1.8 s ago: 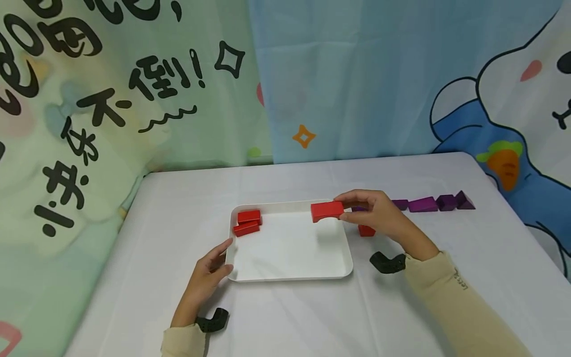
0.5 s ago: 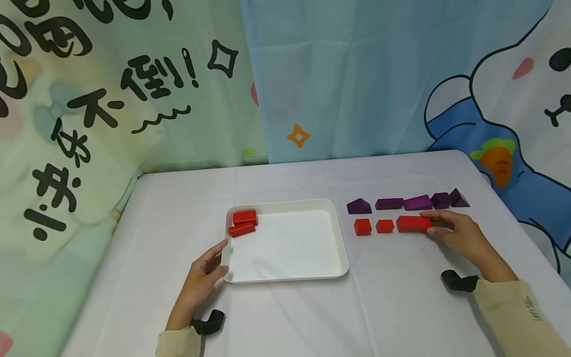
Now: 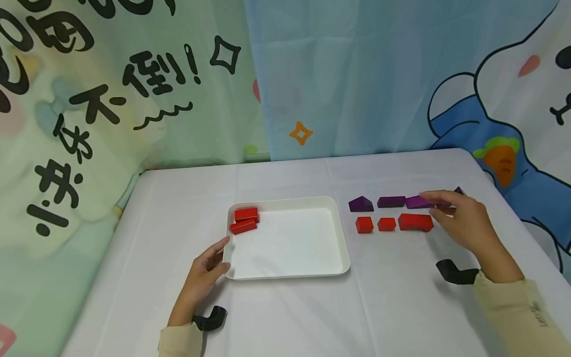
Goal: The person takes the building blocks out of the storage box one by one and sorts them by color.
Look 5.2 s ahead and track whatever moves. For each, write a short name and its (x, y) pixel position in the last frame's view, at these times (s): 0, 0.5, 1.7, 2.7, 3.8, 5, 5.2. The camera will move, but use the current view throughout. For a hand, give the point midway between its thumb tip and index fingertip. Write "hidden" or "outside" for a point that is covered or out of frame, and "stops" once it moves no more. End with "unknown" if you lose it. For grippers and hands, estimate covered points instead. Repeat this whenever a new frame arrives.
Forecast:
thin red bar block: (244, 227) (244, 227) (244, 226) (257, 223) (367, 212) (450, 223) (450, 223)
right hand: (433, 202) (347, 195) (275, 221) (285, 214) (390, 205) (471, 217) (470, 216)

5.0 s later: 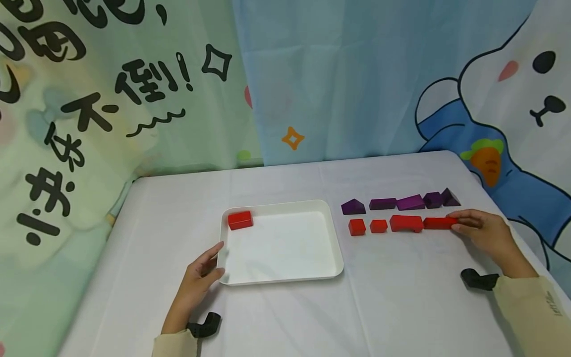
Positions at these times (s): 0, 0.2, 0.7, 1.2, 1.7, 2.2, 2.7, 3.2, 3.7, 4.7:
thick red rectangular block: (240, 220) (240, 220) (240, 220) (240, 220) (240, 220) (240, 220) (238, 221) (239, 223) (256, 220) (377, 206)
right hand: (460, 217) (459, 216) (452, 193) (369, 188) (303, 200) (276, 212) (269, 217) (266, 217) (282, 214) (396, 199)

